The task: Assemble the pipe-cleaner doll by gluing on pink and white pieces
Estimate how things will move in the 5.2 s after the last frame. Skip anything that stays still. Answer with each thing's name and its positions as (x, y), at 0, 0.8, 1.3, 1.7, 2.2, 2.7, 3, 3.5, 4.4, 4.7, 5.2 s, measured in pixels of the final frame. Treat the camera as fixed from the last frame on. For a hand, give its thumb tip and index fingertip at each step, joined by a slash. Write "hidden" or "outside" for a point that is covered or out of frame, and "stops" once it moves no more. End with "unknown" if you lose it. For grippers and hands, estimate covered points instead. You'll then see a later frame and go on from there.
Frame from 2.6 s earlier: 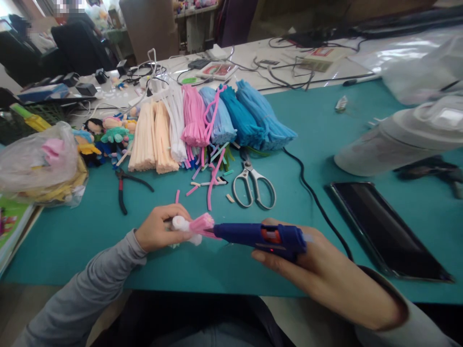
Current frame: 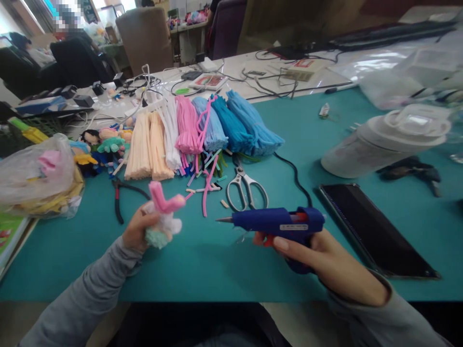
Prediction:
pipe-cleaner doll with mint hair: (163, 218) (150, 197) (144, 196) (153, 198) (163, 204) (178, 216) (184, 222) (185, 223) (182, 224) (187, 226) (189, 227)
blue hot glue gun: (284, 227) (301, 192) (294, 191) stops
short pink pipe-cleaner piece: (189, 197) (189, 197) (189, 197) (185, 197) (196, 222) (204, 211) (202, 213) (200, 217) hidden hidden hidden
left hand: (164, 219)/(171, 213) (148, 196)/(147, 191) (144, 195)/(140, 190) (153, 198)/(148, 192) (164, 206)/(162, 200) (178, 222)/(174, 213) (181, 227)/(180, 221) (183, 229)/(183, 223) (179, 226)/(178, 223) (178, 230)/(180, 226) (183, 234)/(184, 230)
right hand: (264, 230)/(254, 233) (273, 191)/(279, 196) unknown

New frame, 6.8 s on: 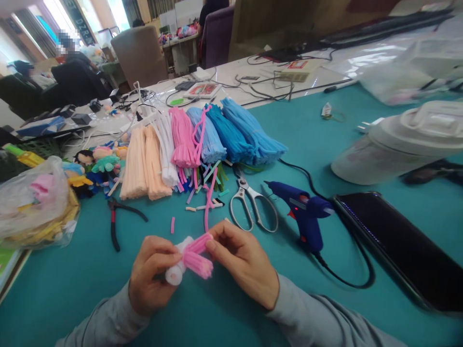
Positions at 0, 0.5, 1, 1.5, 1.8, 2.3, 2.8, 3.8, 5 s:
pipe-cleaner doll with mint hair: (186, 258) (185, 258) (183, 273) (183, 273) (185, 275) (181, 273) (179, 273) (180, 273) (177, 269)
right hand: (202, 236)/(206, 246) (205, 236)/(205, 232) (204, 270)/(200, 266) (202, 272)/(196, 267) (201, 273)/(198, 267) (204, 274)/(207, 268) (205, 273)/(209, 267) (199, 273)/(195, 266) (202, 263)/(203, 255)

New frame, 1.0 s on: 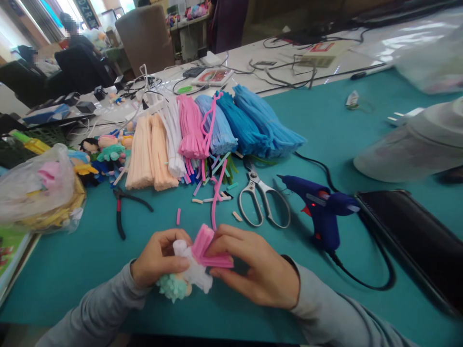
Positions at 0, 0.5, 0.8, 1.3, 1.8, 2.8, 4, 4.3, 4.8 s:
pipe-cleaner doll with mint hair: (191, 265) (190, 265) (193, 268) (189, 265) (187, 265) (188, 265) (185, 261) (180, 248) (167, 229)
left hand: (191, 264)/(187, 253) (191, 263)/(187, 253) (190, 264)/(187, 254) (185, 261)/(184, 251) (185, 262)/(182, 251) (189, 264)/(186, 253) (185, 256)/(181, 247) (178, 243)/(174, 236) (162, 220)/(164, 222)
right hand: (213, 263)/(208, 259) (210, 265)/(205, 260) (209, 267)/(206, 260) (214, 268)/(216, 262) (214, 267)/(219, 261) (207, 267)/(204, 259) (212, 257)/(213, 248) (241, 217)/(232, 217) (247, 213)/(258, 242)

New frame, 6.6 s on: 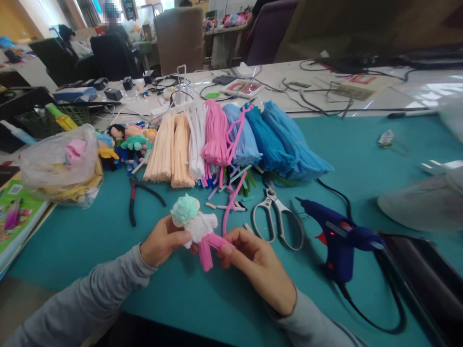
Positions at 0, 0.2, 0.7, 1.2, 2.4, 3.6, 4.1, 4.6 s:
pipe-cleaner doll with mint hair: (199, 227) (199, 229) (183, 219) (144, 187) (187, 224) (198, 231) stops
white pipe-cleaner piece: (230, 207) (230, 207) (230, 207) (230, 207) (228, 209) (270, 201) (216, 240) (209, 243)
left hand: (195, 234)/(201, 216) (194, 234)/(199, 217) (174, 218)/(180, 201) (134, 188)/(137, 181) (179, 221)/(191, 203) (189, 235)/(202, 216) (192, 238)/(204, 217) (197, 240)/(204, 223)
right hand: (219, 241)/(223, 248) (216, 246)/(218, 253) (230, 232)/(221, 238) (210, 242)/(197, 238) (232, 206)/(235, 213) (263, 201)/(251, 197) (223, 235)/(217, 241) (213, 240)/(207, 245)

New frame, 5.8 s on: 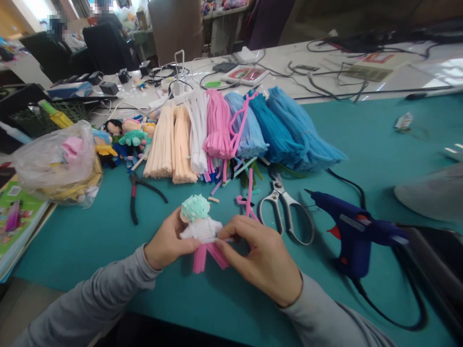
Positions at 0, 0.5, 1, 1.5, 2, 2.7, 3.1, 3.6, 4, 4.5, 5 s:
white pipe-cleaner piece: (219, 240) (218, 240) (219, 241) (224, 239) (230, 245) (231, 243) (225, 242) (222, 239) stops
left hand: (208, 242)/(202, 211) (204, 240)/(203, 211) (203, 231)/(202, 213) (201, 230)/(202, 211) (200, 227)/(202, 208) (204, 238)/(205, 212) (209, 242)/(204, 209) (208, 241)/(202, 209) (202, 234)/(203, 210) (205, 241)/(203, 210) (206, 238)/(200, 208)

